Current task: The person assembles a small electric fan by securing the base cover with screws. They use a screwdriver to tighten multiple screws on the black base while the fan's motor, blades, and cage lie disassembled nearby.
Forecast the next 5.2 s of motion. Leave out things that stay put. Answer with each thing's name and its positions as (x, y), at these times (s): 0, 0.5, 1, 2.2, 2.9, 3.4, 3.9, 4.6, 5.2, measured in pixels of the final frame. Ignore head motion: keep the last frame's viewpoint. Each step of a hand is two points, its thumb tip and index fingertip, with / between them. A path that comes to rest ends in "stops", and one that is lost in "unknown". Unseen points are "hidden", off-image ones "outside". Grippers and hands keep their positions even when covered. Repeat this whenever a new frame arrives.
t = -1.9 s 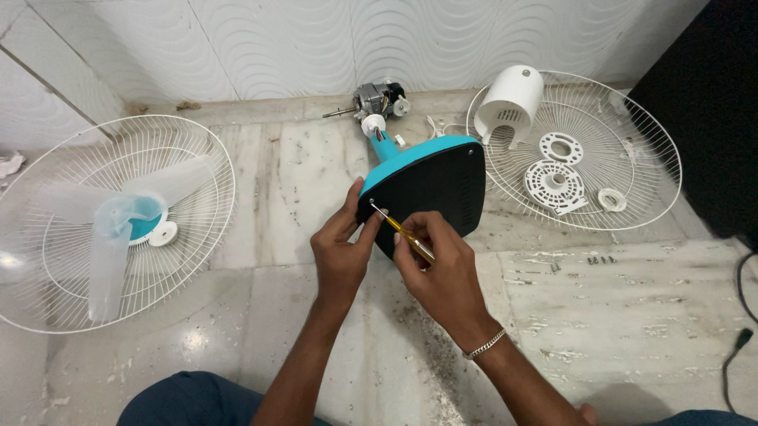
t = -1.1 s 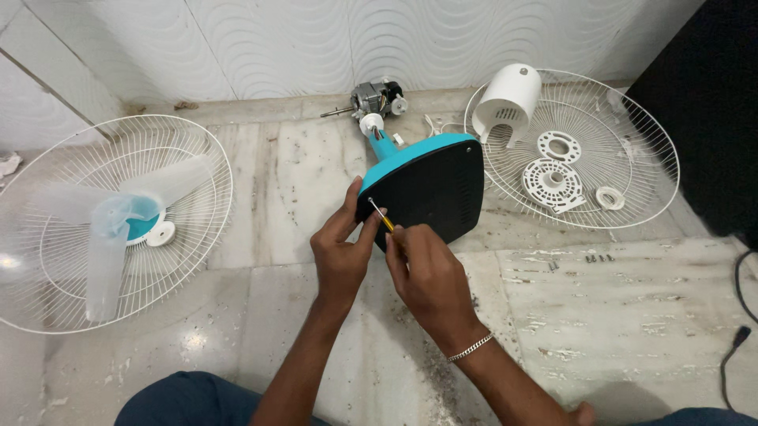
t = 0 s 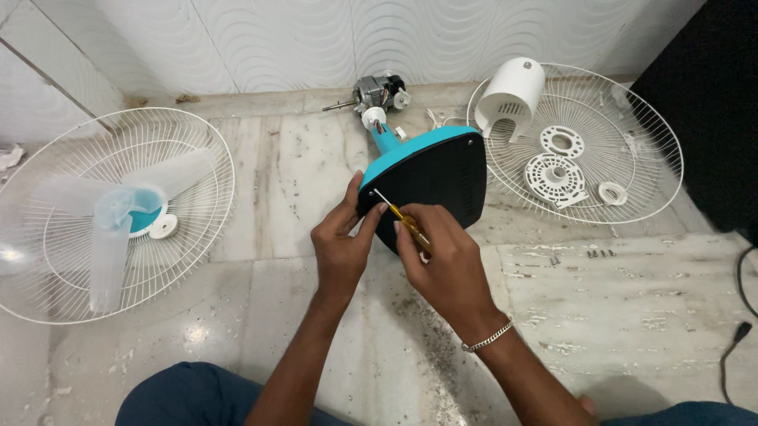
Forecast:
yellow screwdriver: (405, 221) (404, 223) (403, 226) (401, 227) (405, 223) (401, 220) (402, 223) (423, 203) (418, 211)
right hand: (398, 230)/(404, 212) (401, 233)/(403, 214) (396, 233)/(400, 216) (404, 219)/(401, 231) (398, 226)/(403, 212) (396, 233)/(400, 218) (394, 221)/(398, 219) (427, 208)/(423, 206) (413, 217)/(414, 207)

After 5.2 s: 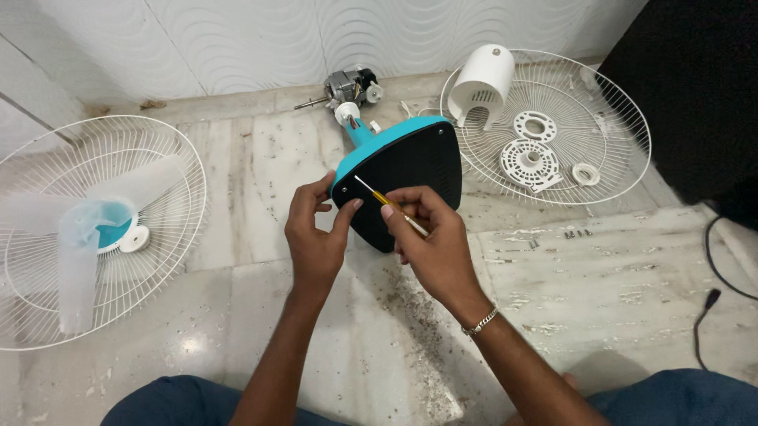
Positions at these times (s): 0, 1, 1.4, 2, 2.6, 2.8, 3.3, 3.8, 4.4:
yellow screwdriver: (391, 206) (372, 221) (372, 221) (367, 221) (355, 227) stops
right hand: (385, 212)/(387, 202) (374, 230)/(379, 216) (375, 231)/(378, 214) (373, 233)/(377, 222) (360, 228)/(372, 228) (362, 223)/(373, 226) (373, 216)/(374, 234) (369, 216)/(380, 218) (375, 217)/(376, 231)

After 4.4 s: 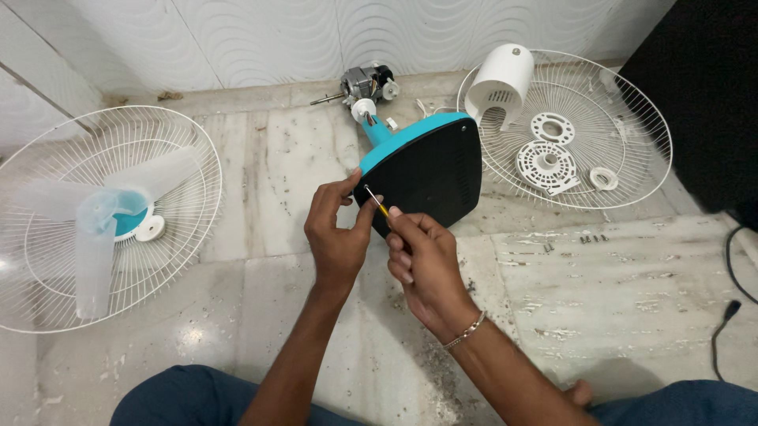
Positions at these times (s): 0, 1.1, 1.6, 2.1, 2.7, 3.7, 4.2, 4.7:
teal fan body with black base and motor: (409, 162) (412, 165) (420, 166) (424, 166) (378, 174) (364, 186) (360, 185) (377, 177)
yellow screwdriver: (391, 219) (602, 209) (615, 291) (630, 311) stops
small silver screw: (366, 187) (367, 264) stops
left hand: (377, 199)/(360, 170) (376, 199)/(361, 171) (379, 201)/(359, 172) (381, 201)/(364, 174) (325, 230)/(296, 202) (421, 220)/(401, 154) (407, 199)/(382, 164) (386, 161)/(364, 138)
right hand: (396, 213)/(395, 227) (523, 212)/(519, 201) (533, 279)/(537, 271) (576, 250)/(580, 244) (558, 243)/(561, 242) (496, 222)/(500, 214) (498, 218)/(501, 211) (464, 213)/(467, 206)

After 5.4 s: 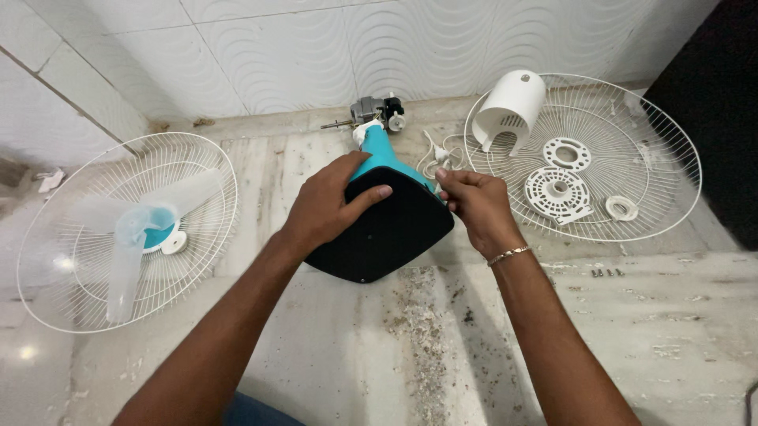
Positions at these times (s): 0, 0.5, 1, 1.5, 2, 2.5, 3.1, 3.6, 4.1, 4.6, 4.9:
small silver screw: (437, 173) (446, 171) hidden hidden hidden (435, 188) (412, 183) stops
left hand: (388, 191)/(370, 157) (393, 191)/(376, 165) (379, 188)/(365, 169) (378, 188)/(365, 169) (382, 189)/(361, 165) (397, 188)/(377, 163) (407, 191)/(388, 164) stops
right hand: (436, 172)/(436, 179) (451, 171)/(447, 172) (449, 202)/(448, 205) (427, 229)/(433, 218) (432, 231)/(446, 217) (440, 195)/(433, 181) (417, 189)/(414, 179) (418, 188)/(431, 174) (420, 188)/(433, 170) (418, 184)/(433, 179) (416, 184)/(420, 178)

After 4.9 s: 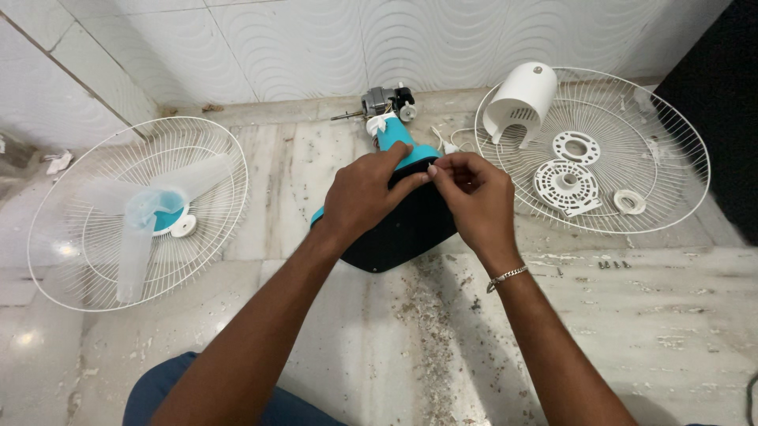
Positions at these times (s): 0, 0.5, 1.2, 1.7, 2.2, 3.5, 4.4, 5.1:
yellow screwdriver: hidden (534, 297) (534, 297) (534, 297) (534, 297) (483, 188) (466, 197) (459, 199)
right hand: (433, 169)/(436, 164) (430, 173)/(439, 170) (431, 175)/(443, 167) (441, 164)/(447, 175) (537, 159)/(539, 173) (470, 194)/(476, 179) (462, 206)/(467, 192) (455, 197)/(449, 203)

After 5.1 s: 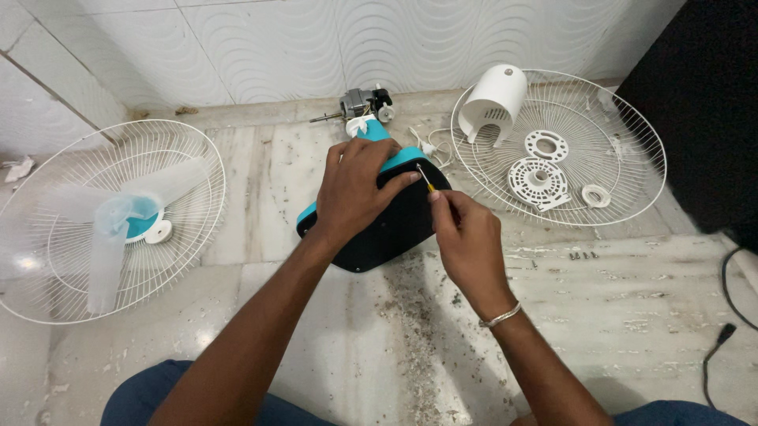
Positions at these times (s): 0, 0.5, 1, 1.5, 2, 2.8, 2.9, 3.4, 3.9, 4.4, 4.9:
teal fan body with black base and motor: (373, 189) (372, 189) (373, 188) (373, 189) (372, 189) (370, 189) (370, 189) (369, 191) (358, 193) (353, 210) (348, 203)
yellow screwdriver: (438, 198) (453, 196) (452, 193) (442, 195) (441, 195) (436, 196) (439, 195) (486, 170) (470, 173) (448, 168) (439, 186)
left hand: (418, 179)/(397, 154) (416, 178)/(397, 154) (417, 178)/(396, 155) (418, 178)/(395, 155) (417, 178)/(395, 153) (412, 174)/(388, 158) (415, 173)/(391, 154) (420, 173)/(392, 163) (412, 166)/(382, 156) (405, 195)/(383, 174) (380, 184)/(358, 171)
right hand: (435, 196)/(428, 202) (458, 187)/(439, 197) (446, 196)/(452, 188) (437, 197)/(444, 190) (435, 197)/(441, 188) (445, 188)/(421, 201) (451, 185)/(427, 201) (493, 164)/(472, 181) (474, 184)/(471, 170) (442, 171)/(439, 160) (436, 191)/(437, 174)

